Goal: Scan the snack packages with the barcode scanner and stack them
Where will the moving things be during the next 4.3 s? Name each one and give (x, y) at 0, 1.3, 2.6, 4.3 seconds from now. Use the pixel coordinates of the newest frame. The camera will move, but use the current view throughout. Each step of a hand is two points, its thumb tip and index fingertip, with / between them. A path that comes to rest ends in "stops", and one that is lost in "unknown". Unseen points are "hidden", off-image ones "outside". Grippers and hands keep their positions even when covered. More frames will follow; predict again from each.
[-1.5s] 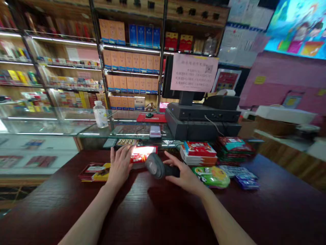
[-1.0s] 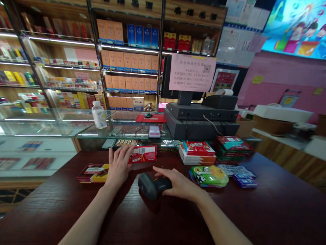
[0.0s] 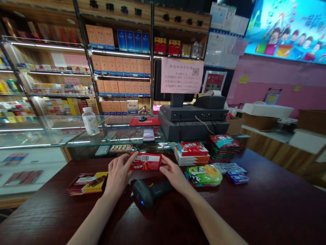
red snack box: (146, 162) (149, 157) (108, 163) hidden
left hand: (129, 168)/(136, 153) (135, 163)/(132, 160) (89, 161)/(91, 163) unknown
right hand: (160, 168)/(160, 154) (161, 164)/(164, 157) (119, 154)/(120, 158) (119, 153)/(121, 155)

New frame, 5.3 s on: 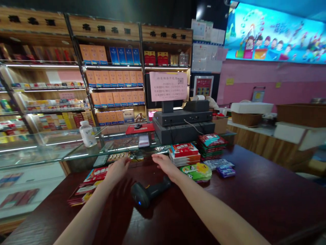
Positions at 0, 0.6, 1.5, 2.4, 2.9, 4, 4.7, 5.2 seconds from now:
red snack box: (184, 150) (184, 150) (185, 149) (158, 152) (147, 157) (146, 164) (145, 168) (136, 165)
left hand: (128, 162)/(130, 162) (158, 156)/(160, 155) (176, 154)/(176, 147) (144, 159)/(146, 151) (132, 167)/(134, 160) (135, 173)/(131, 155) (132, 175)/(135, 157) (124, 174)/(126, 157)
right hand: (153, 159)/(151, 157) (182, 151)/(179, 147) (195, 152)/(193, 144) (170, 159)/(168, 149) (162, 163)/(159, 154) (161, 158)/(159, 157) (160, 160)/(157, 157) (155, 183)/(153, 162)

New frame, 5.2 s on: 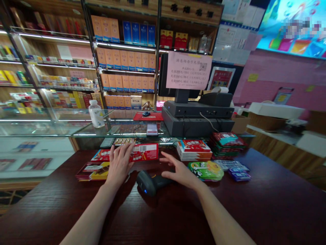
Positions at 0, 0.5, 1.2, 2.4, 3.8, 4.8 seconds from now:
black handheld barcode scanner: (152, 183) (151, 182) (157, 166) (150, 183) stops
red snack box: (143, 152) (139, 152) (138, 152) (138, 151) (149, 153) (155, 152)
left hand: (131, 160)/(134, 143) (127, 160)/(131, 143) (126, 160)/(130, 144) (126, 159)/(129, 143) (134, 160)/(139, 142) (144, 156)/(140, 154)
right hand: (163, 174)/(162, 152) (163, 190)/(152, 168) (165, 176)/(160, 154) (160, 190)/(150, 168) (162, 161)/(162, 149) (168, 158)/(171, 148)

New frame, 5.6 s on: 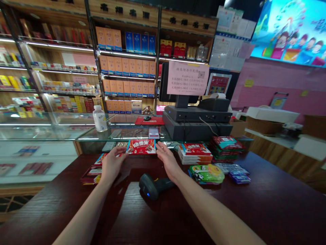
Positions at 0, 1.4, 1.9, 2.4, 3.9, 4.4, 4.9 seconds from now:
red snack box: (142, 146) (110, 157) (109, 157) hidden (111, 158) stops
right hand: (157, 150)/(157, 142) (127, 145)/(124, 151) (123, 147)/(121, 152) (127, 150)/(126, 152) (207, 153)/(205, 144) (207, 154)/(207, 144) (200, 155)/(200, 144)

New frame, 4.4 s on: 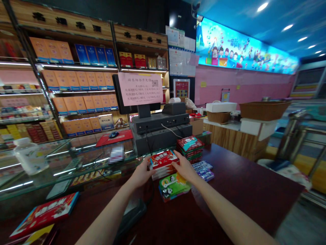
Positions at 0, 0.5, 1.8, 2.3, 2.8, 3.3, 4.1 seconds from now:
red snack box: (163, 159) (155, 163) (113, 185) (113, 183) (112, 184) (111, 186) (108, 195)
right hand: (174, 162)/(173, 150) (165, 167)/(164, 153) (133, 185)/(131, 172) (136, 186)/(132, 172) (136, 184)/(131, 177) (135, 179)/(131, 175) (131, 183)/(129, 176)

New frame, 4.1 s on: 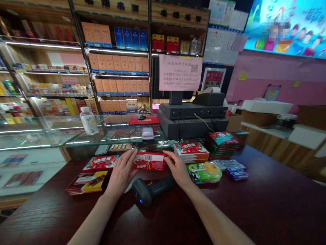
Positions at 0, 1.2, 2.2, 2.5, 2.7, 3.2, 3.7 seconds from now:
black handheld barcode scanner: (149, 191) (147, 191) (153, 173) (152, 174) (150, 184) (149, 187) (147, 188)
red snack box: (149, 161) (133, 155) (133, 156) (133, 156) (133, 156) (136, 156) (143, 159)
left hand: (135, 167)/(137, 150) (123, 164)/(124, 148) (122, 165)/(123, 149) (121, 164)/(123, 149) (122, 164)/(123, 149) (123, 164)/(125, 149) (129, 165)/(132, 150)
right hand: (166, 158)/(163, 152) (159, 199)/(147, 177) (160, 181)/(155, 158) (159, 184)/(154, 160) (158, 192)/(150, 168) (156, 189)/(151, 168) (158, 167)/(157, 153)

